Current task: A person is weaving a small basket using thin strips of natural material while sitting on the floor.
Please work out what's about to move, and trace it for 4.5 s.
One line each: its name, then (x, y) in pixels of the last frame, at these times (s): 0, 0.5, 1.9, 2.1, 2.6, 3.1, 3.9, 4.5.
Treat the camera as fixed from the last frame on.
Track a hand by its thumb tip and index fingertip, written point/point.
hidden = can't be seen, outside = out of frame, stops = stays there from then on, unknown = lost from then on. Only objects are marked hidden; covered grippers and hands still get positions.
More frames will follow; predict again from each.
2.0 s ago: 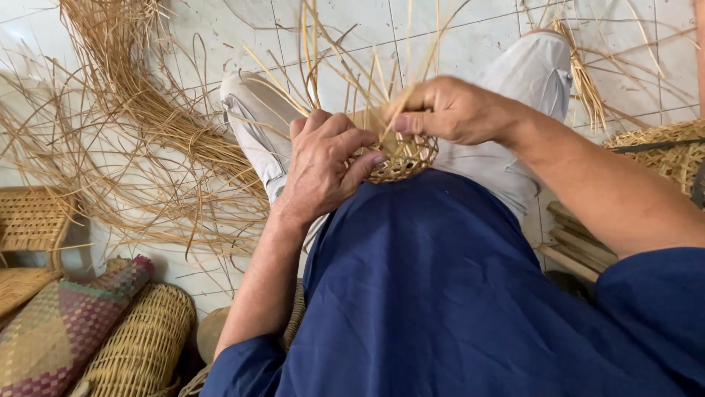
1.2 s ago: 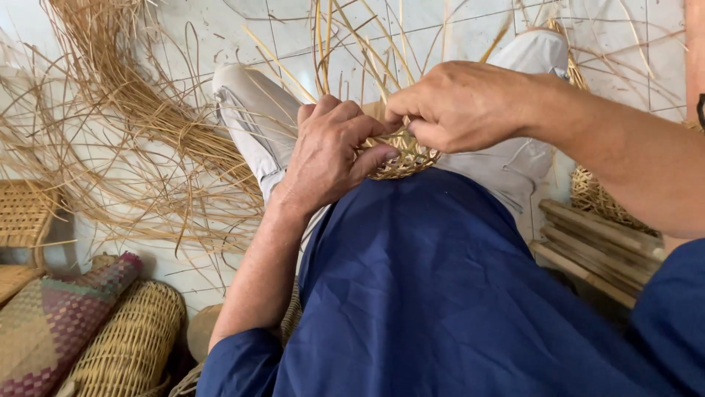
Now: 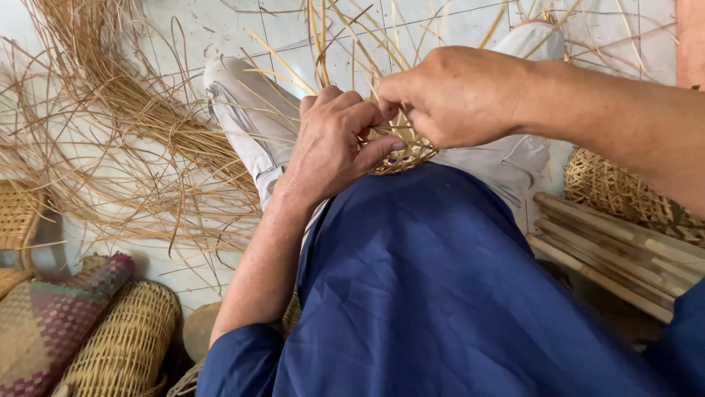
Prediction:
small unfinished woven basket: (397, 144) (399, 145) (401, 149) (392, 148) (399, 145) (390, 144) (387, 140) (382, 142)
left hand: (404, 144)/(374, 133) (405, 149)/(374, 118) (371, 149)/(346, 146) (328, 142)/(295, 138) (384, 154)/(358, 115) (385, 138)/(365, 118) (384, 140)/(356, 59) (350, 120)/(324, 90)
right hand: (424, 113)/(394, 121) (424, 116)/(389, 133) (396, 139)/(393, 146) (401, 141)/(401, 147) (408, 130)/(415, 140) (405, 123)/(413, 131) (396, 124)/(409, 130) (398, 129)/(407, 136)

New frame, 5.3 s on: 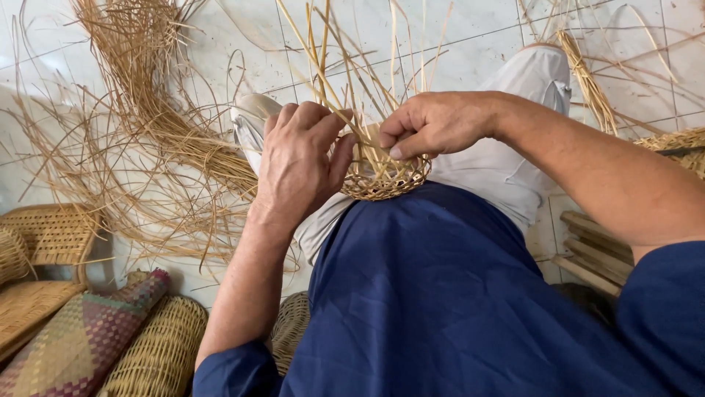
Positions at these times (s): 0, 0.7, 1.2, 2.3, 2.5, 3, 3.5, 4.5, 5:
small unfinished woven basket: (383, 170) (385, 170) (386, 170) (388, 168) (394, 160) (374, 152) (377, 125) (382, 92) (353, 176)
left hand: (354, 138)/(348, 128) (358, 151)/(376, 141) (362, 148)/(369, 149) (374, 147)/(364, 147) (378, 146)/(368, 143) (337, 124)/(347, 116) (250, 168)/(240, 159) (327, 147)/(304, 131) (341, 178)/(335, 152)
right hand: (394, 157)/(399, 166) (393, 147)/(399, 160) (389, 149)/(391, 157) (394, 150)/(401, 156) (396, 149)/(406, 154) (390, 129)/(388, 132) (423, 62)/(410, 61) (466, 57)/(458, 63) (388, 178)/(389, 178)

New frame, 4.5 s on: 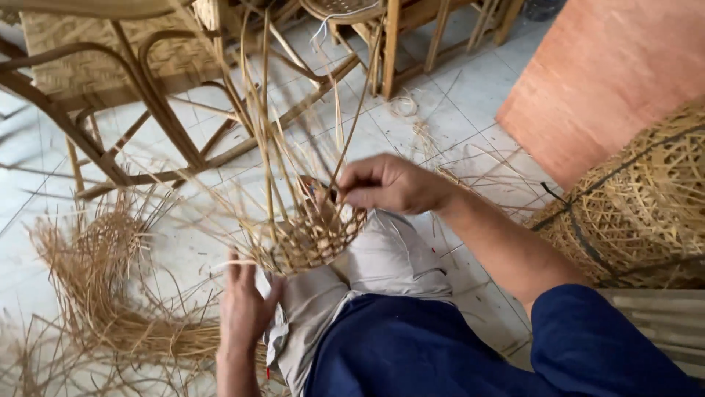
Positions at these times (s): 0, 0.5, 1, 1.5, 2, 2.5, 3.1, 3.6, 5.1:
small unfinished woven basket: (306, 234) (308, 297) (307, 293) (306, 295) (304, 295) (305, 294) (303, 297) (303, 297) (304, 291)
left hand: (284, 283)/(263, 276) (304, 307)/(293, 286) (302, 304)/(289, 282) (305, 302)/(292, 280) (302, 303)/(287, 280) (304, 304)/(289, 283) (294, 298)/(283, 284) (274, 296)/(260, 279) (277, 295)/(267, 286)
right hand: (347, 202)/(345, 206) (335, 290)/(337, 290) (338, 285)/(339, 286) (338, 284)/(339, 286) (337, 284)/(337, 285) (338, 285)/(336, 286) (338, 287)/(336, 287) (339, 278)/(337, 280) (341, 274)/(337, 276)

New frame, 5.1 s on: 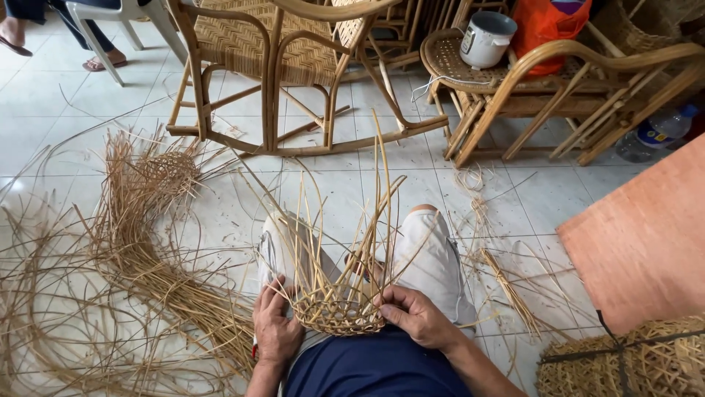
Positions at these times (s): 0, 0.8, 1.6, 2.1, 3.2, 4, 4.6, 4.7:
small unfinished woven basket: (339, 308) (336, 306) (334, 306) (346, 288) (410, 238) (415, 305) stops
left hand: (302, 302)/(297, 288) (304, 299)/(298, 281) (299, 299)/(295, 286) (299, 300)/(292, 285) (379, 291)/(374, 240) (409, 309)/(398, 269) (414, 312)/(407, 284) (415, 314)/(408, 291)
right hand: (382, 309)/(377, 309) (379, 309)/(373, 308) (376, 308)/(373, 310) (389, 280)/(386, 283) (444, 243)/(442, 245) (423, 304)/(431, 310) (420, 305)/(429, 313) (420, 307)/(427, 315)

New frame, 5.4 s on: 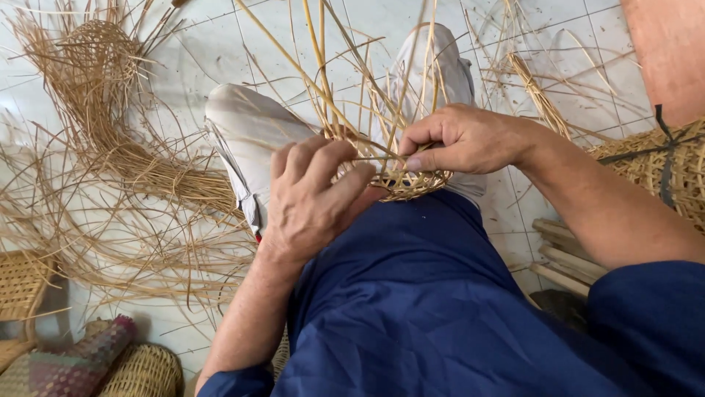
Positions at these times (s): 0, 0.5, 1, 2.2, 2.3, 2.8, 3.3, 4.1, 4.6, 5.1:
left hand: (387, 185)/(372, 161) (391, 188)/(371, 182) (400, 193)/(374, 155) (386, 193)/(373, 170) (384, 189)/(374, 163) (387, 194)/(369, 176) (384, 178)/(380, 168) (390, 178)/(384, 156) (389, 194)/(384, 153) (392, 188)/(384, 159)
right hand: (406, 171)/(410, 176) (400, 168)/(408, 179) (402, 171)/(408, 180) (399, 177)/(401, 181) (398, 175)/(399, 179) (396, 176)/(397, 183) (395, 161)/(389, 172) (410, 173)/(397, 165) (413, 178)/(404, 169) (411, 185)/(405, 174)

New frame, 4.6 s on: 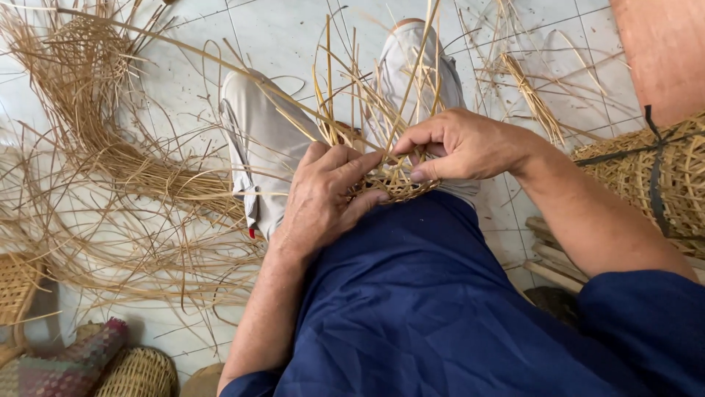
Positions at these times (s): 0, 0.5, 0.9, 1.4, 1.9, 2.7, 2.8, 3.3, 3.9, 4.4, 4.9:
left hand: (387, 196)/(382, 155) (391, 190)/(382, 161) (392, 194)/(384, 167) (385, 179)/(389, 165) (382, 165)/(381, 156) (386, 163)/(382, 159) (386, 163)/(384, 160) (382, 166)/(381, 167) (382, 166)/(385, 154) (390, 164)/(387, 158) (391, 187)/(376, 154)
right hand: (410, 180)/(402, 171) (408, 187)/(403, 176) (407, 193)/(403, 180) (417, 190)/(400, 166) (415, 146)/(398, 128) (384, 138)/(379, 146) (397, 141)/(395, 143) (369, 158)/(374, 125) (398, 134)/(394, 116) (406, 176)/(403, 174) (423, 146)/(417, 153)

